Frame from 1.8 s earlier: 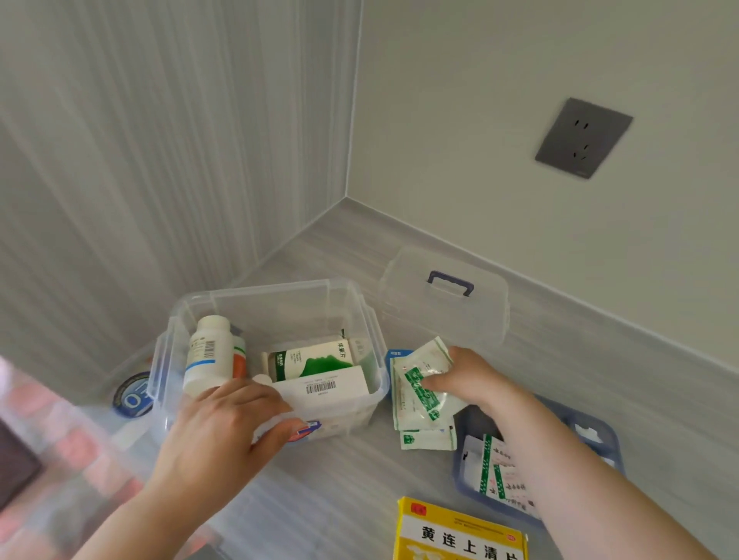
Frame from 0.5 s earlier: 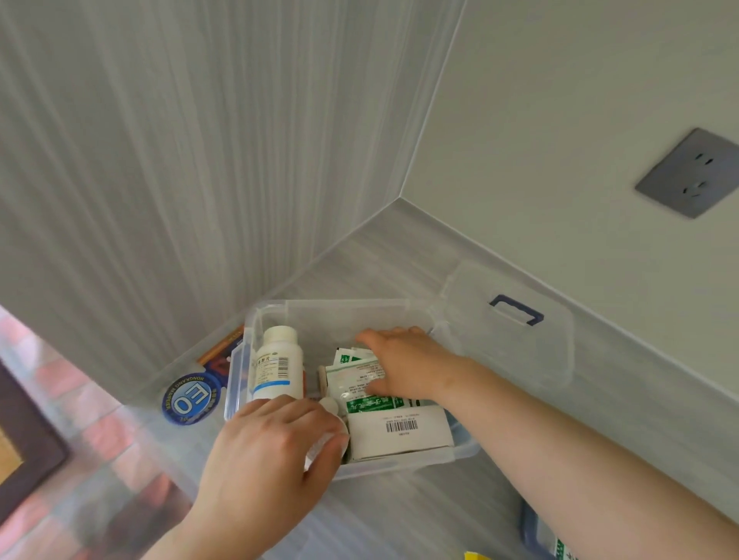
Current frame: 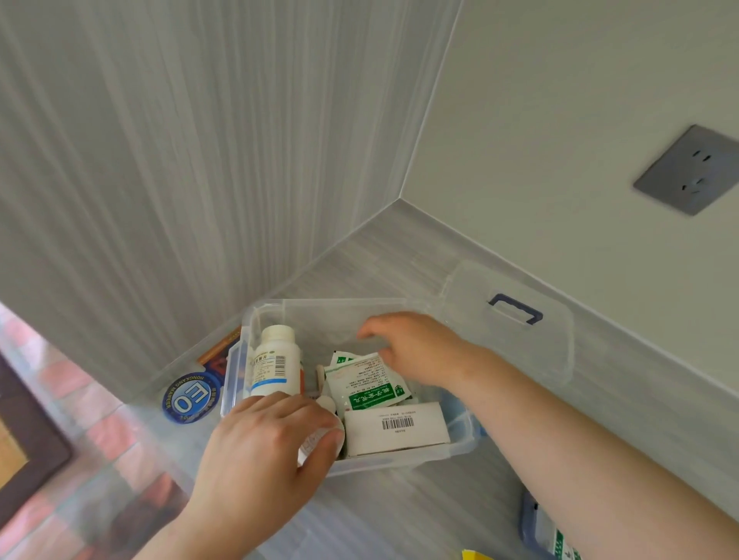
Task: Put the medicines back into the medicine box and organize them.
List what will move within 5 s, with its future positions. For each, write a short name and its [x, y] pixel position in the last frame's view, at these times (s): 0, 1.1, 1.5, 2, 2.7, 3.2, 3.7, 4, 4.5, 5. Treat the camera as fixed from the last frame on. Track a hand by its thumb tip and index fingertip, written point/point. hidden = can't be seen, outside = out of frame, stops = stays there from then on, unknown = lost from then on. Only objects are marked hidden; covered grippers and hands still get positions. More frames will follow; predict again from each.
blue and green medicine carton: hidden [525, 337] [360, 363] [367, 373] [374, 381] [374, 381] [374, 381] [374, 381] hidden hidden
yellow medicine carton: [476, 555] [476, 555] [476, 555] [476, 555] [476, 555] [525, 542] [468, 362] [355, 334] [359, 366] [353, 364]
left hand: [337, 428]/[332, 438] [343, 422]/[339, 426] [340, 428]/[333, 441] [336, 423]/[323, 439] [478, 534]/[401, 452] [484, 543]/[405, 462] [363, 434]/[327, 401] [331, 402]/[291, 370] [316, 424]/[304, 389] [317, 426]/[310, 413]
right hand: [380, 343]/[351, 325] [516, 369]/[511, 306] [365, 392]/[343, 318] [369, 383]/[361, 340] outside/[506, 556] outside/[551, 517] [504, 441]/[476, 323] [371, 385]/[338, 296] [377, 391]/[345, 343] [369, 363]/[358, 352]

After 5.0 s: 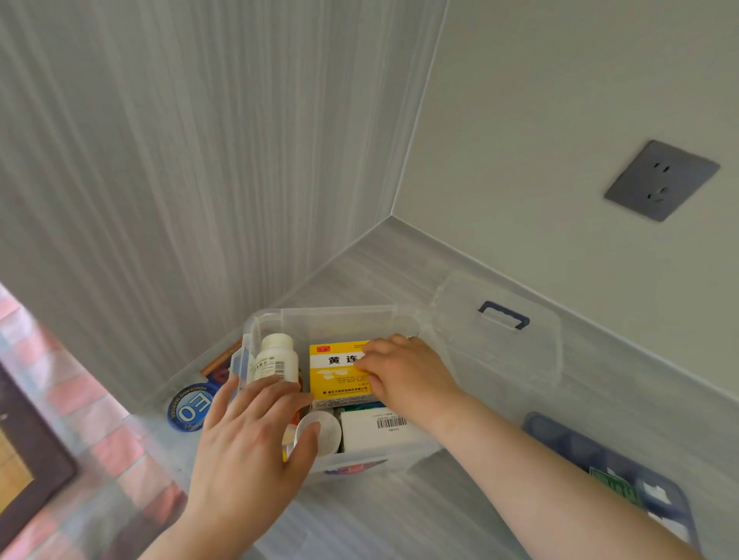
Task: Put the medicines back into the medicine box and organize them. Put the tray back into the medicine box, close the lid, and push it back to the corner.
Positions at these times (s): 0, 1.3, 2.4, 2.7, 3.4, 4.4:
blue-gray compartment tray: [614, 485] [627, 531] [512, 382] [375, 376] [353, 381] [347, 386]
left hand: [315, 421]/[308, 412] [460, 482]/[426, 439] [302, 383]/[290, 342] [278, 365]/[244, 318] [257, 371]/[255, 332] [379, 372]/[360, 357]
right hand: [364, 367]/[354, 358] [667, 500]/[657, 499] [572, 334]/[562, 321] [430, 317]/[422, 308] [396, 328]/[392, 322] [514, 306]/[502, 305]

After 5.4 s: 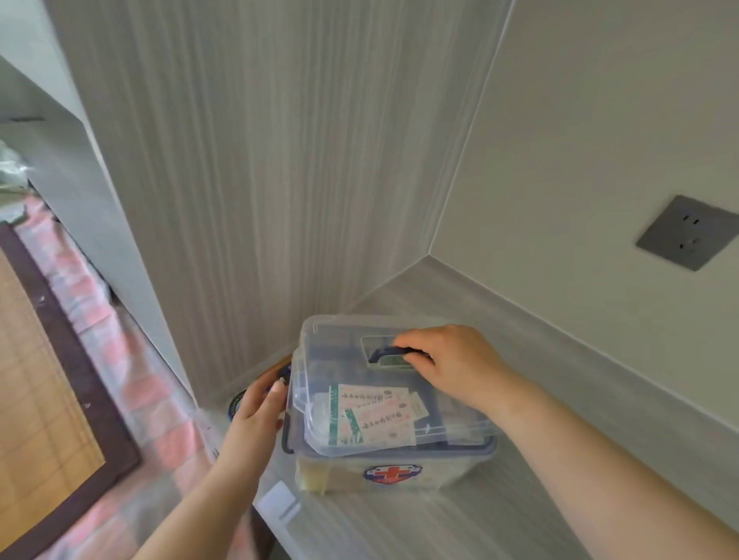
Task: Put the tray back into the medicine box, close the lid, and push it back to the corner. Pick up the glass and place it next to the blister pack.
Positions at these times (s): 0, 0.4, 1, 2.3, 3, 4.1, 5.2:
blue-gray compartment tray: [387, 398] [387, 398] [387, 398] [387, 398] [387, 398] [438, 258] [476, 259]
clear lid with dark handle: [390, 379] [386, 386] [383, 386] [395, 381] [398, 380] [445, 246] [475, 251]
clear plastic medicine box: [387, 421] [387, 421] [387, 421] [387, 421] [385, 415] [420, 282] [439, 274]
left hand: [281, 379]/[295, 366] [278, 380]/[296, 370] [322, 392]/[292, 343] [366, 392]/[363, 337] [372, 398]/[363, 346] [458, 300]/[456, 287] [521, 377]/[520, 372]
right hand: [398, 343]/[379, 338] [384, 356]/[364, 349] [382, 350]/[374, 319] [463, 374]/[448, 392] [471, 376]/[466, 363] [467, 277]/[484, 271] [625, 446]/[611, 434]

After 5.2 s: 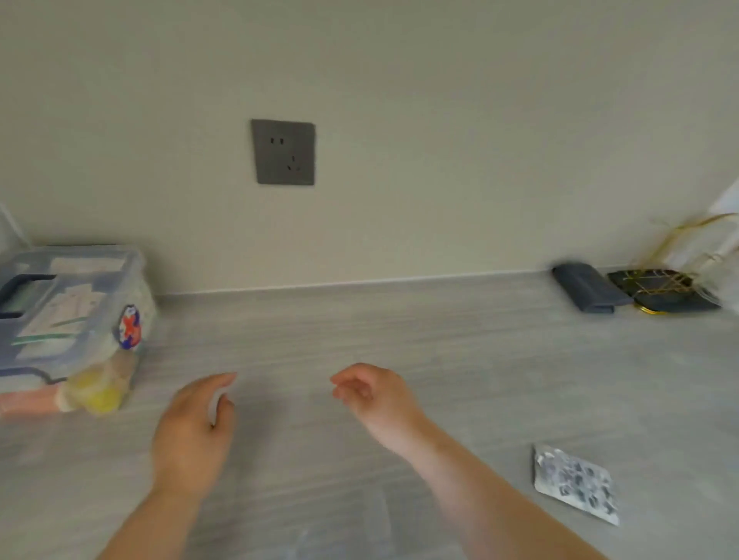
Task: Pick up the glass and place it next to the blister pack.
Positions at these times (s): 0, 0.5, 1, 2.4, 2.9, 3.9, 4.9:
clear textured drinking glass: hidden outside outside outside outside outside [669, 474]
silver blister pack: [575, 483] [575, 483] [575, 483] [575, 483] [575, 483] [566, 475] [568, 510]
left hand: [225, 398]/[228, 388] [627, 443]/[601, 454] [604, 360]/[589, 342] outside outside/[685, 408] [613, 501]/[595, 446] [585, 518]/[529, 531]
right hand: [339, 389]/[328, 383] [703, 377]/[684, 361] outside outside [734, 492]/[671, 406] [677, 507]/[721, 473] [590, 507]/[607, 447]

